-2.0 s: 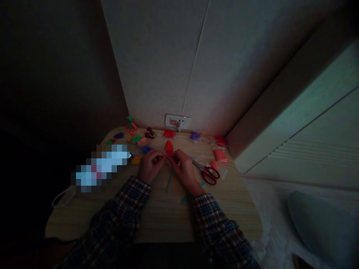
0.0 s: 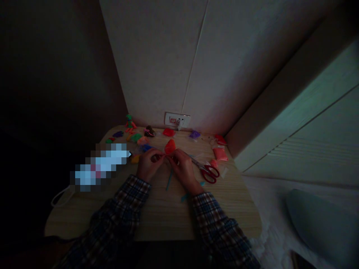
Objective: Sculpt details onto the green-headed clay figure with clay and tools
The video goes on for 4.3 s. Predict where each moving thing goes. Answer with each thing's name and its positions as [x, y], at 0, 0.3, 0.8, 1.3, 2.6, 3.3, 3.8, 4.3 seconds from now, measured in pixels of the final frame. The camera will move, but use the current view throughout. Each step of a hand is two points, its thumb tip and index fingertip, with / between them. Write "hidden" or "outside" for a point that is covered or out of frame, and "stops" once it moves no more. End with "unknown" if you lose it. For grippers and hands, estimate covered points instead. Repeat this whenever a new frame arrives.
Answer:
red-orange clay in a clear packet: [170, 148] [170, 147] [169, 147] [168, 147] [168, 147] [164, 146] [162, 147] [161, 148]
teal plastic sculpting knife: [192, 191] [192, 191] [192, 191] [192, 191] [192, 191] [192, 191] [179, 178] [199, 183]
left hand: [164, 156]/[164, 157] [164, 157]/[164, 158] [164, 157]/[163, 158] [164, 157]/[163, 158] [165, 157]/[164, 159] [161, 151]/[158, 152] unknown
right hand: [168, 155]/[168, 161] [168, 156]/[168, 161] [168, 156]/[168, 161] [168, 156]/[168, 161] [168, 157]/[170, 161] [192, 186]/[189, 183] [179, 175]/[178, 177] [200, 188]/[198, 188]

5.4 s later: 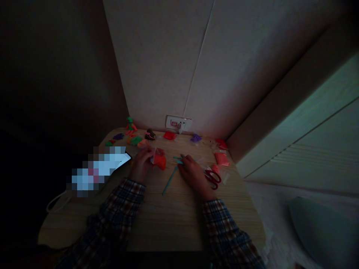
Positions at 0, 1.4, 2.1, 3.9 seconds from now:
teal plastic sculpting knife: [182, 163] [191, 161] [193, 162] [186, 160]
right hand: [180, 165]/[179, 166] [195, 156]/[193, 160] [194, 156]/[192, 161] [188, 156]/[186, 163]

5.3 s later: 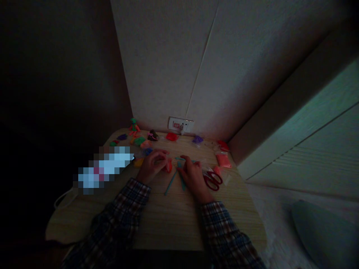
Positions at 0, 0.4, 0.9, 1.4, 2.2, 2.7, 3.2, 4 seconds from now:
red-orange clay in a clear packet: [169, 165] [171, 167] [174, 168] [176, 163] [180, 160] stops
left hand: [168, 161]/[165, 161] [173, 167]/[173, 167] [176, 172]/[176, 173] [174, 171]/[176, 158] [176, 167]/[176, 152] [174, 167]/[175, 151] [173, 166]/[174, 151] [174, 166]/[172, 150]
right hand: [179, 166]/[180, 158] [174, 166]/[175, 174] [178, 168]/[174, 173] [182, 164]/[178, 170] [178, 167]/[172, 168] stops

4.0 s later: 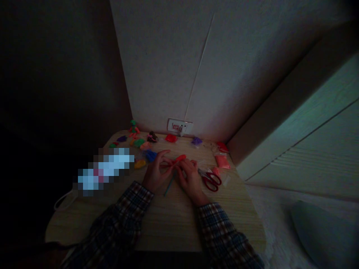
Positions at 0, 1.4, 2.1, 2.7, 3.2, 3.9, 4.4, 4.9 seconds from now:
left hand: [173, 167]/[171, 151] [174, 167]/[169, 158] [173, 168]/[171, 157] [175, 168]/[171, 150] [172, 167]/[172, 152] [173, 168]/[172, 156] stops

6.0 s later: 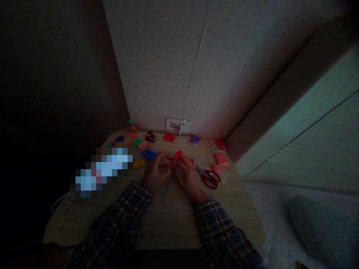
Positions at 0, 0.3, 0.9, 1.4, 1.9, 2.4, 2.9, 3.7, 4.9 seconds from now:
red-orange clay in a clear packet: [177, 156] [177, 156] [177, 156] [176, 157] [174, 161] [173, 164] [171, 166] [166, 163] [169, 162]
left hand: [171, 167]/[171, 157] [171, 167]/[170, 158] [171, 167]/[171, 160] [169, 164]/[166, 154] [168, 173]/[177, 157] [176, 174]/[180, 157] [175, 173]/[178, 159] [173, 165]/[172, 157] [174, 169]/[173, 155]
right hand: [173, 165]/[170, 169] [173, 166]/[170, 169] [173, 166]/[170, 169] [171, 168]/[169, 170] [176, 165]/[172, 170] [178, 163]/[175, 170] [178, 165]/[175, 171] [179, 166]/[174, 163] [177, 168]/[172, 162]

